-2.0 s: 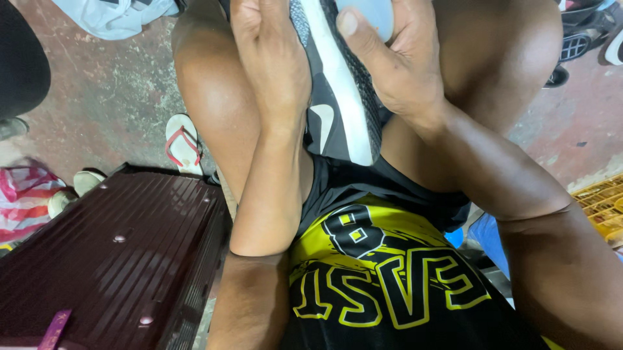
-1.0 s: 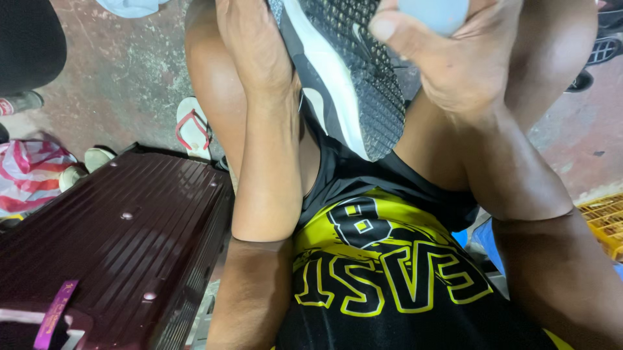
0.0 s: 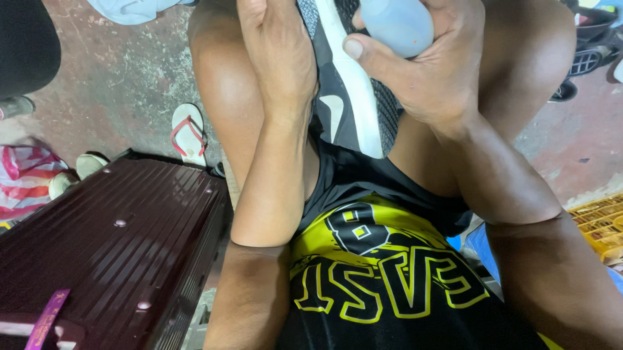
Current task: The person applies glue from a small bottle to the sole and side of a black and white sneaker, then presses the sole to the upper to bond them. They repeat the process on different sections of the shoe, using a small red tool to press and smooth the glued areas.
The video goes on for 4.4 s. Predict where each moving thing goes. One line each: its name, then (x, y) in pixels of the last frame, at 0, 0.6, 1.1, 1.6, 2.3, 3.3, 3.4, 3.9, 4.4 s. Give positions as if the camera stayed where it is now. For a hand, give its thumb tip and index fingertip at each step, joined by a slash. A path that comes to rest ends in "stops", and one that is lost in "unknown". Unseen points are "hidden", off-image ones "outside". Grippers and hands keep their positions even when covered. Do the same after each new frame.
black, gray and white sneaker: (349, 68) (350, 76) (345, 68) (346, 69) (352, 50) (410, 6) (416, 4) (430, 14) (434, 17)
small translucent glue bottle: (396, 23) (402, 25) (401, 26) (402, 28) (436, 6) outside outside outside outside
left hand: outside/(303, 0) outside/(301, 0) outside/(297, 19) outside/(297, 25) outside (412, 20)/(376, 39) (421, 25)/(383, 41) (441, 42)/(408, 44) (445, 44)/(412, 47)
right hand: (355, 43)/(369, 32) (372, 37)/(370, 28) (368, 47)/(367, 31) (376, 47)/(369, 32) (390, 9)/(395, 0) outside outside (472, 3)/outside (475, 8)/outside

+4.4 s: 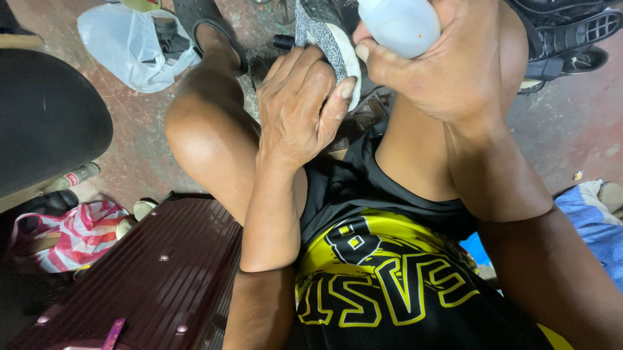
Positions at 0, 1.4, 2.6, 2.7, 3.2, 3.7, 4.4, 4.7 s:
black, gray and white sneaker: (339, 60) (318, 70) (212, 20) (221, 1) (281, 13) (352, 144) (359, 162) (370, 154)
left hand: (354, 79)/(329, 86) (310, 81)/(298, 93) (176, 24)/(185, 36) (177, 10)/(188, 24) (243, 24)/(257, 59) (309, 161)/(242, 154) (296, 144)/(277, 98) (311, 115)/(292, 76)
right hand: (366, 48)/(370, 33) (468, 21)/(479, 1) outside outside outside (349, 138)/(351, 79) (376, 82)/(372, 81) (391, 82)/(381, 78)

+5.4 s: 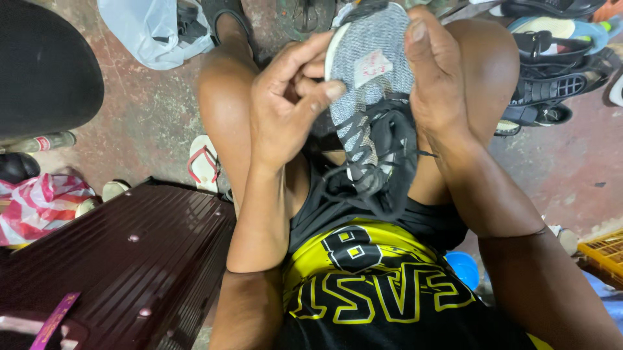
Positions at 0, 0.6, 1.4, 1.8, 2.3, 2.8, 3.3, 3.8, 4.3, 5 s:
black, gray and white sneaker: (375, 107) (355, 122) (266, 118) (219, 115) (234, 70) (306, 88) (400, 193) (391, 215) (389, 212) (388, 207)
small red and cream pad: hidden hidden hidden hidden hidden hidden (572, 149) (444, 174) (425, 200) (454, 183)
left hand: (337, 86)/(328, 41) (314, 69)/(309, 41) (199, 52)/(187, 18) (148, 50)/(176, 26) (95, 11)/outside (258, 17)/(283, 0) (379, 110)/(416, 91) (370, 157)/(409, 135) (371, 151)/(410, 134) (371, 141)/(397, 121)
right hand: (418, 30)/(389, 39) (381, 45)/(367, 54) (292, 93)/(303, 35) (428, 91)/(438, 80) (435, 153)/(439, 145) (388, 121)/(391, 113) (577, 145)/(566, 133) (439, 182)/(446, 172) (423, 203)/(431, 194) (420, 169)/(448, 165)

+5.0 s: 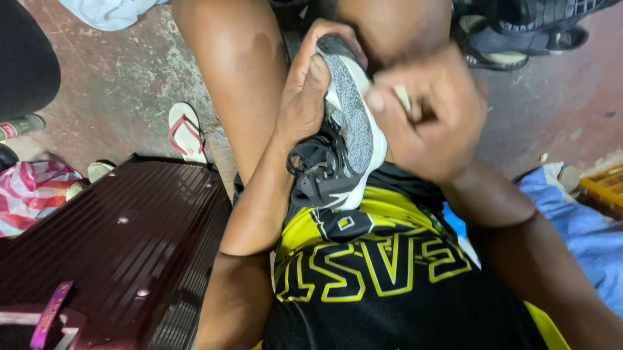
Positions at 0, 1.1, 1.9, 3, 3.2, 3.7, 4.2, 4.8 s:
black, gray and white sneaker: (346, 131) (346, 127) (329, 131) (322, 128) (325, 129) (315, 125) (299, 137) (309, 136)
small red and cream pad: (397, 97) (380, 105) (364, 147) (349, 137) (338, 110) (343, 179) (356, 142) (354, 118)
left hand: (319, 64)/(351, 45) (321, 64)/(345, 39) (281, 53)/(330, 64) (277, 54)/(326, 62) (286, 53)/(336, 54) (267, 55)/(323, 61) (237, 78)/(297, 68) (257, 85)/(309, 73)
right hand: (366, 88)/(391, 80) (376, 86)/(386, 80) (363, 141)/(376, 129) (357, 121)/(367, 106) (347, 104)/(356, 91) (349, 173)/(355, 171) (360, 131)/(354, 121) (340, 140)/(345, 121)

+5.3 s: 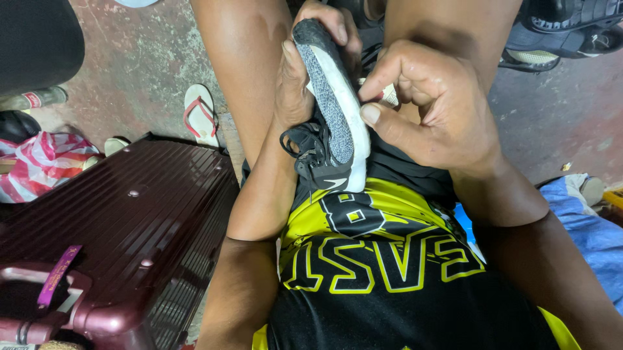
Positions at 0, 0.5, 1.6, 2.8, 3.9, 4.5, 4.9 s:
black, gray and white sneaker: (333, 110) (334, 112) (334, 108) (328, 55) (347, 32) (343, 37) (342, 32)
small red and cream pad: (386, 95) (388, 92) (377, 84) outside outside (465, 51) (447, 17)
left hand: (280, 47)/(337, 43) (286, 55)/(341, 47) (283, 49)/(344, 42) outside (386, 66)/(371, 1) (387, 65)/(373, 7) (394, 58)/(374, 0)
right hand: (366, 112)/(371, 101) (361, 109)/(371, 103) (372, 112)/(371, 79) (396, 79)/outside (548, 15)/outside (461, 45)/(467, 38) (453, 18)/(455, 12)

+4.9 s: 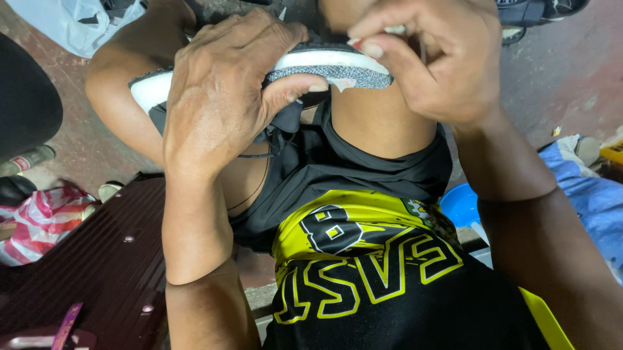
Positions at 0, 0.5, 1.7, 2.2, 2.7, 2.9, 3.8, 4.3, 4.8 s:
black, gray and white sneaker: (268, 76) (273, 78) (270, 81) (259, 90) (247, 97) (236, 97) (263, 95) (273, 92) (264, 95)
small red and cream pad: (368, 41) (336, 47) hidden (407, 68) (333, 71) (305, 66) (406, 67) (442, 58) (424, 48)
left hand: (322, 92)/(292, 41) (328, 96)/(301, 45) (321, 98)/(295, 47) (316, 109)/(292, 54) (273, 124)/(194, 60) (265, 128)/(197, 69) (260, 124)/(199, 70) (253, 126)/(201, 78) (253, 121)/(192, 63)
right hand: (374, 40)/(373, 36) (356, 42)/(349, 35) (378, 61)/(365, 62) (383, 67)/(381, 66) (326, 75)/(322, 67) (310, 77)/(308, 71) (368, 63)/(364, 60) (396, 80)/(391, 59) (372, 67)/(361, 57)

